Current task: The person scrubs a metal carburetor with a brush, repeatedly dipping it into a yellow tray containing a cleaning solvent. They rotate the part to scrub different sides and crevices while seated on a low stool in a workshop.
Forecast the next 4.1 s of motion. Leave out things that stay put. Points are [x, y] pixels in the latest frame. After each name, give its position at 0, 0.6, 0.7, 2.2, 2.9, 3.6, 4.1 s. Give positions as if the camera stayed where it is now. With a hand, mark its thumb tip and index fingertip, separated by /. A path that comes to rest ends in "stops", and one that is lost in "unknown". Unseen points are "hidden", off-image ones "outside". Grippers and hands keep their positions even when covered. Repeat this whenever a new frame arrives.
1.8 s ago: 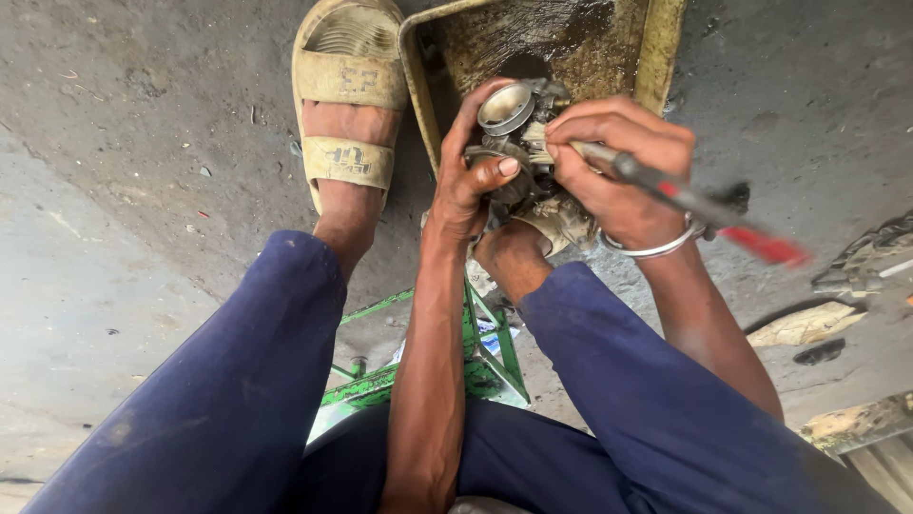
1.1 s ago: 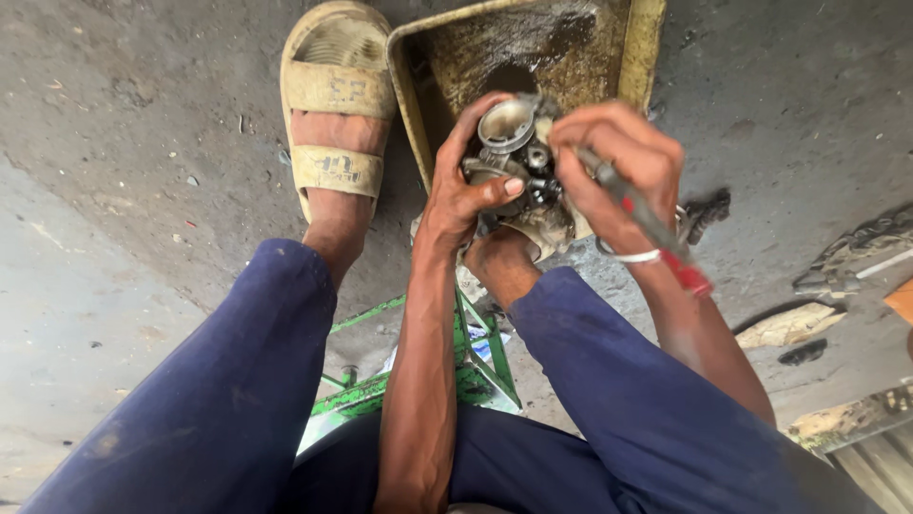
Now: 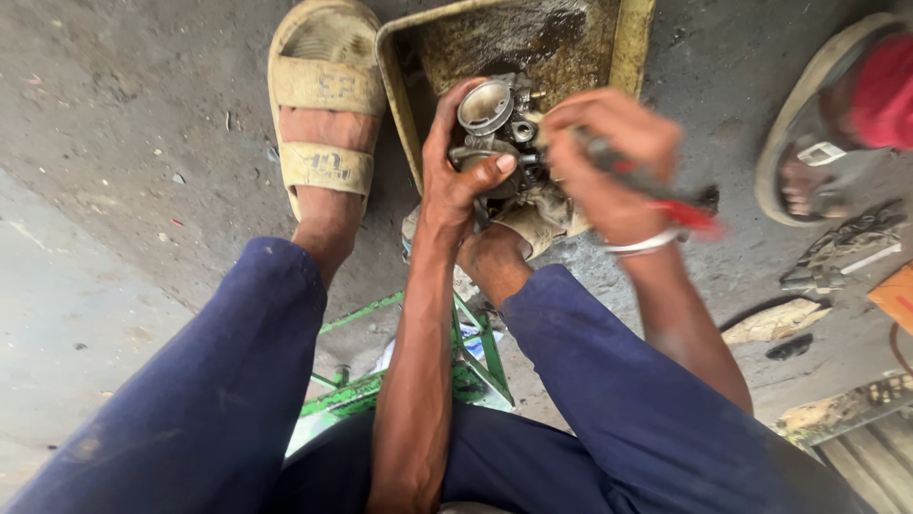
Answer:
metal carburetor: [498, 143] [492, 134] [498, 136] [539, 134] [526, 24] [729, 111] [617, 135]
red-tipped paintbrush: [622, 168] [666, 166] [651, 181] [701, 195] [863, 14] outside outside
left hand: [510, 164]/[483, 80] [511, 162]/[473, 79] [519, 165]/[478, 77] [573, 195]/[538, 84] [537, 63]/outside [796, 211]/outside [669, 216]/[593, 17]
right hand: [562, 131]/[553, 131] [557, 150]/[559, 142] [555, 138]/[561, 133] [582, 171]/[579, 152] [577, 50]/[578, 28] outside outside

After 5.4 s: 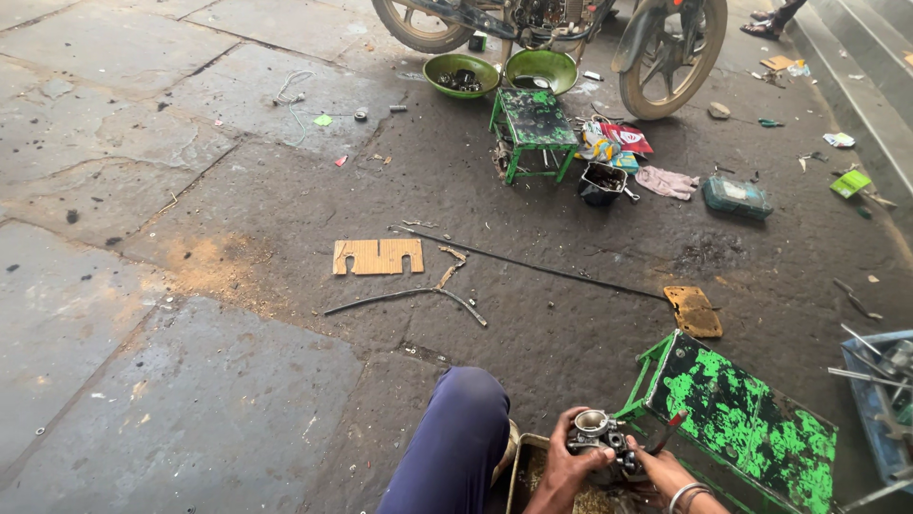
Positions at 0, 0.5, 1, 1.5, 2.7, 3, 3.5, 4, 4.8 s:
metal carburetor: [601, 435] [608, 444] [613, 446] [592, 451] [513, 455] [526, 465] [537, 495] [545, 504] [551, 503]
red-tipped paintbrush: [658, 438] [658, 449] [676, 479] [671, 476] outside outside outside outside outside
left hand: [610, 457]/[590, 411] [591, 446]/[588, 412] [645, 467]/[584, 438] [612, 463]/[567, 439] [528, 474]/[498, 443] [539, 489]/[513, 453] outside/[527, 477] outside/[536, 486] outside/[542, 488]
right hand: [626, 431]/[622, 450] [621, 459]/[615, 469] [624, 451]/[621, 453] [636, 449]/[636, 445] outside outside/[547, 510] [578, 512]/[584, 510] [575, 498]/[575, 491] [578, 511]/[581, 504]

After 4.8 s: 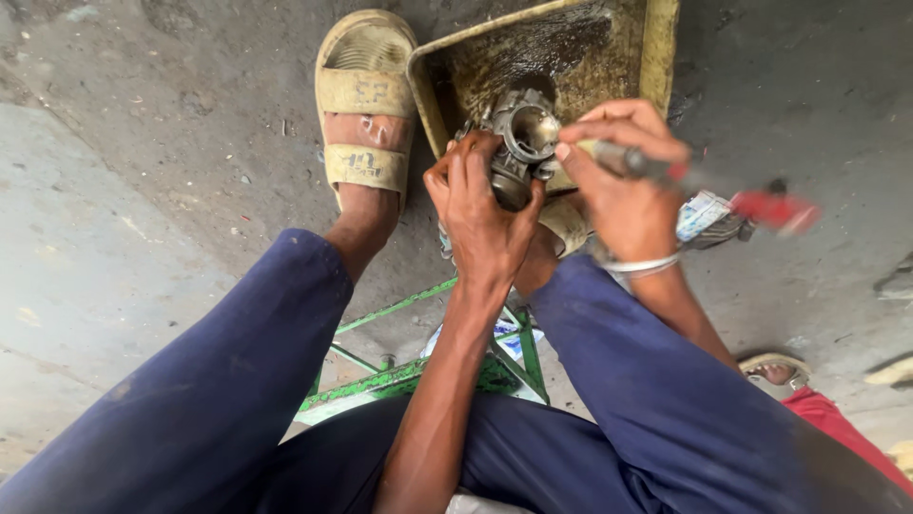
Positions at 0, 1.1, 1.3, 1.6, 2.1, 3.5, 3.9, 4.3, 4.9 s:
metal carburetor: [519, 146] [519, 152] [518, 151] [497, 146] [507, 153] [500, 150] [491, 147] stops
red-tipped paintbrush: [668, 171] [677, 145] [682, 177] [664, 200] [697, 186] [612, 199] [621, 212] [626, 201] [644, 182]
left hand: [534, 187]/[493, 139] [530, 184]/[491, 140] [534, 185]/[491, 143] [527, 170]/[467, 137] [529, 179]/[472, 139] [518, 178]/[461, 138] [513, 175]/[455, 137] [510, 176]/[450, 136] [495, 170]/[442, 135]
right hand: [569, 141]/[573, 128] [578, 134]/[587, 126] [571, 144]/[578, 138] [581, 162]/[580, 156] [579, 150]/[578, 148] [571, 158]/[565, 149] [557, 170]/[553, 165] [548, 173]/[544, 169] [564, 149]/[564, 136]

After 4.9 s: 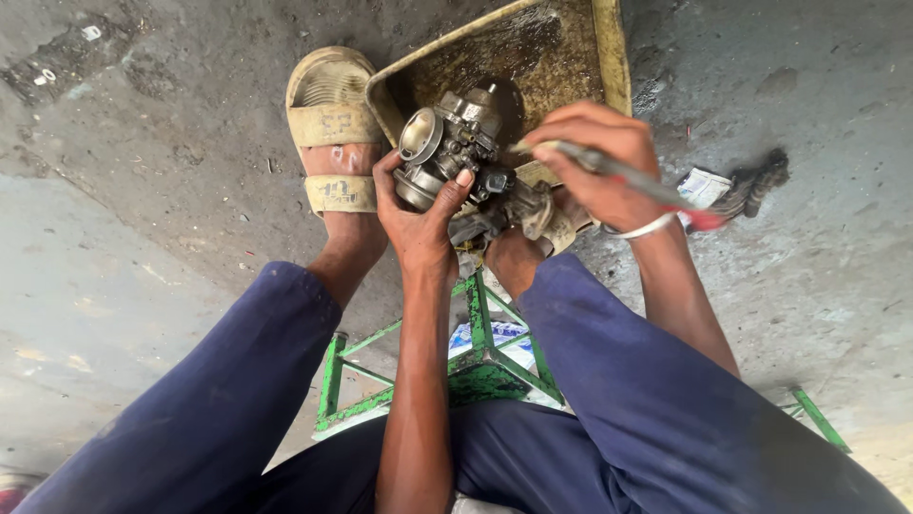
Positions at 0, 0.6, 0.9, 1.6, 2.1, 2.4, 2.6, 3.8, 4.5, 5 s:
metal carburetor: [456, 160] [461, 162] [466, 160] [470, 159] [474, 162] [471, 166] [461, 164] [460, 187] [477, 187] [463, 185]
red-tipped paintbrush: [616, 173] [581, 190] [589, 183] [622, 156] [602, 185] [729, 150] [626, 124] [563, 208] [583, 190] [579, 205]
left hand: [468, 179]/[415, 153] [467, 184]/[418, 155] [478, 182]/[425, 152] [487, 181]/[432, 154] [491, 189]/[435, 156] [461, 188]/[418, 146] [415, 185]/[420, 149] [404, 179]/[431, 159] [414, 172]/[438, 160] [401, 177]/[425, 155]
right hand: [533, 151]/[530, 138] [524, 167]/[517, 153] [531, 157]/[525, 148] [540, 124]/[534, 118] [528, 154]/[523, 144] [613, 115]/[617, 102] [540, 123]/[539, 102] [503, 178]/[494, 169] [510, 150]/[503, 150] [525, 169]/[515, 168]

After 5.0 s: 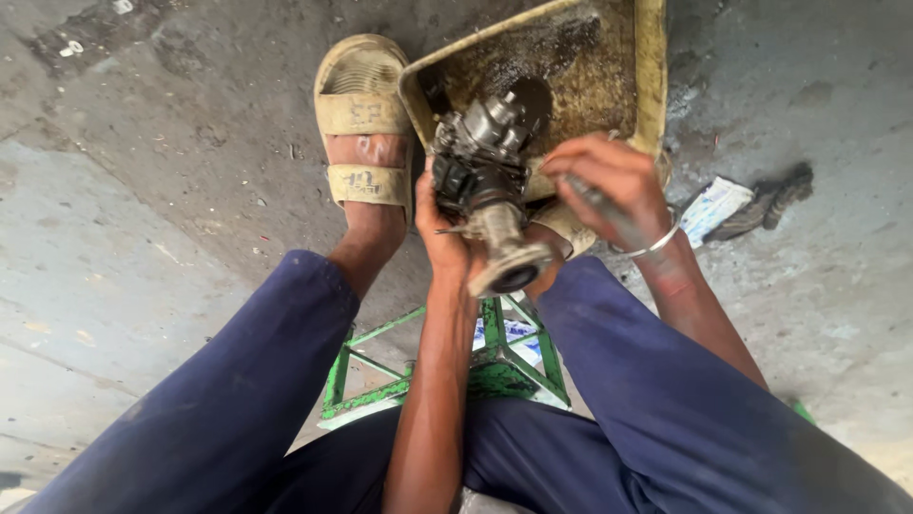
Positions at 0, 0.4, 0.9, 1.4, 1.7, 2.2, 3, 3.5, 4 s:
metal carburetor: [486, 183] [487, 189] [476, 186] [475, 190] [479, 192] [443, 193] [496, 132] [512, 63] [496, 92]
red-tipped paintbrush: [605, 210] [612, 222] [646, 233] [579, 242] [616, 223] [569, 139] [605, 185] outside outside
left hand: [425, 171]/[450, 149] [426, 179]/[449, 159] [418, 183]/[471, 166] [415, 189]/[444, 170] [413, 190]/[443, 168] [399, 193]/[455, 157] [435, 153]/[463, 128] [478, 70]/[456, 70] [533, 92]/[455, 102]
right hand: [551, 170]/[542, 168] [551, 185]/[540, 177] [563, 180]/[560, 167] [527, 185]/[528, 179] [552, 184]/[547, 175] [546, 109]/[546, 101] [553, 156]/[553, 139] outside outside

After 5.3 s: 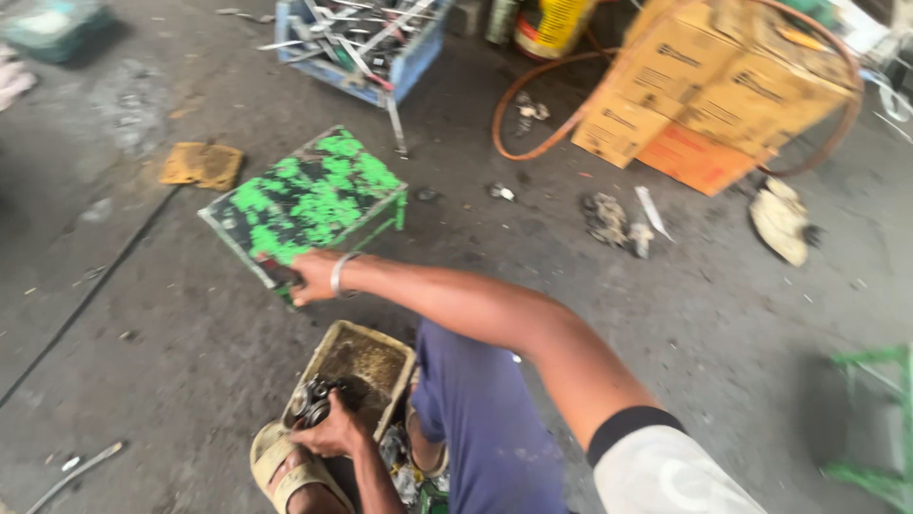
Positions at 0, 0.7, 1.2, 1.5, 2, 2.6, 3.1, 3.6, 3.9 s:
metal carburetor: [315, 403] [307, 412] [306, 413] [304, 415] [333, 402] [317, 380] [326, 363] stops
red-tipped paintbrush: [280, 274] [269, 276] [249, 279] [252, 286] [268, 281] [285, 275] [308, 250] [318, 249] [319, 249]
left hand: [332, 389]/[289, 427] [322, 398]/[291, 441] [317, 398]/[257, 443] [316, 395]/[261, 434] [331, 389]/[298, 420] [337, 372]/[296, 398] [347, 357]/[309, 380] stops
right hand: [293, 305]/[304, 291] [296, 300]/[299, 295] [295, 293]/[283, 283] [290, 307]/[289, 288] [310, 305]/[305, 302] [310, 297]/[307, 295] [319, 280]/[320, 277] [323, 278]/[326, 277] [324, 278]/[328, 277]

